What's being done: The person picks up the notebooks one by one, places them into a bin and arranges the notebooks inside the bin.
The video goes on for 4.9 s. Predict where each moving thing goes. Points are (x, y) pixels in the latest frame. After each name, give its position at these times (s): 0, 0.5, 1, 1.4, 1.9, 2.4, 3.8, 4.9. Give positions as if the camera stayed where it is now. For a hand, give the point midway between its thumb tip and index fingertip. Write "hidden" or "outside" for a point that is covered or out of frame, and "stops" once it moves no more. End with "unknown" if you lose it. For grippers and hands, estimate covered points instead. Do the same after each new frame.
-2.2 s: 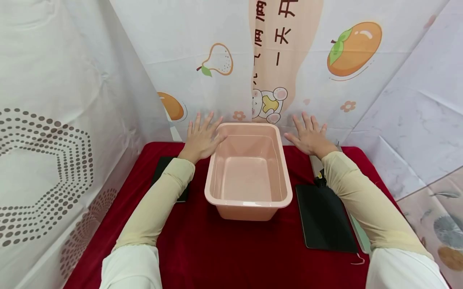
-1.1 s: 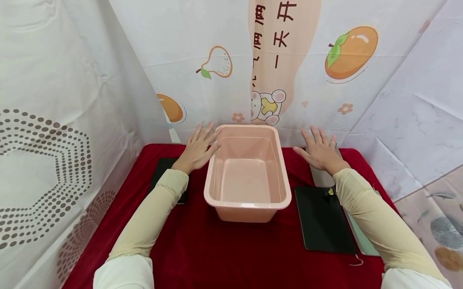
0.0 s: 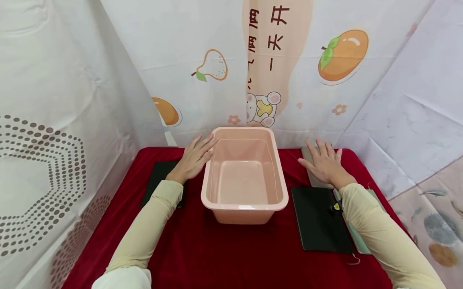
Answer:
right hand: (303, 150) (309, 157) (311, 165) (313, 169) (315, 178) (318, 190) (323, 208) (326, 205)

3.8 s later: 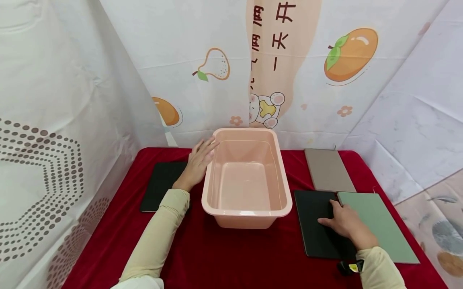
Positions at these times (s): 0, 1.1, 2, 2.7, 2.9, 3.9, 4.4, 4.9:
black notebook: (324, 223) (323, 223) (323, 222) (324, 219) (322, 216) (331, 193) (333, 181) (334, 172)
right hand: (327, 213) (331, 209) (333, 206) (338, 199) (337, 196) (351, 173) (353, 161) (355, 152)

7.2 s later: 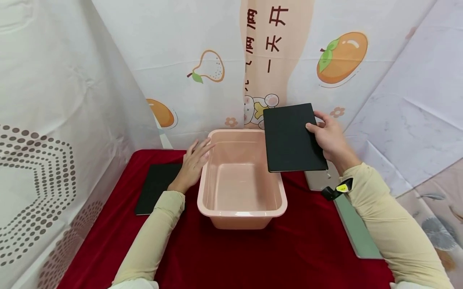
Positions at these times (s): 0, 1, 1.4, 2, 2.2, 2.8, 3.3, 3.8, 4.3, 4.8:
black notebook: (293, 138) (275, 139) (267, 138) (254, 142) (252, 142) (247, 147) (242, 153) (237, 159) (234, 161) (234, 163)
right hand: (310, 115) (291, 117) (283, 116) (271, 122) (269, 123) (263, 127) (254, 133) (249, 136) (245, 140) (245, 140)

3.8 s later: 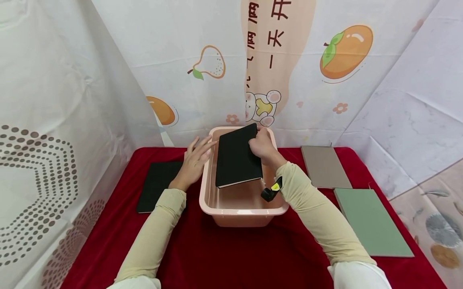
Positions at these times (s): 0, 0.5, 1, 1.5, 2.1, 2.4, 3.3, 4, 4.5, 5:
black notebook: (239, 157) (236, 158) (235, 161) (236, 164) (236, 170) (236, 173) (240, 176) (243, 184) stops
right hand: (250, 134) (246, 137) (247, 137) (248, 139) (248, 145) (249, 147) (246, 153) (243, 160) (239, 153) (233, 147)

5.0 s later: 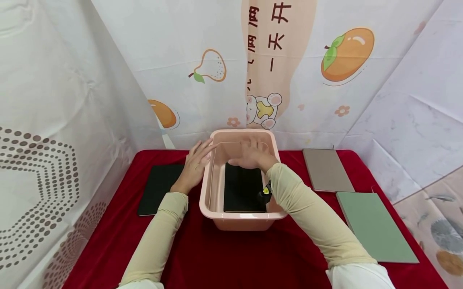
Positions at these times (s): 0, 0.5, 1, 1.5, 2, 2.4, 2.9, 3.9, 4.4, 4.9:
right hand: (234, 150) (234, 143) (235, 138) (244, 133) (254, 131) (264, 131) unknown

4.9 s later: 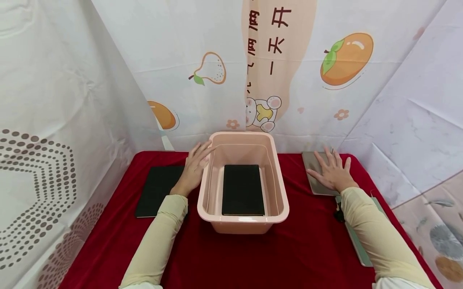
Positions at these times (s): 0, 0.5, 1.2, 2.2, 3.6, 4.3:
right hand: (312, 162) (318, 167) (328, 174) (335, 177) (339, 168) (335, 165)

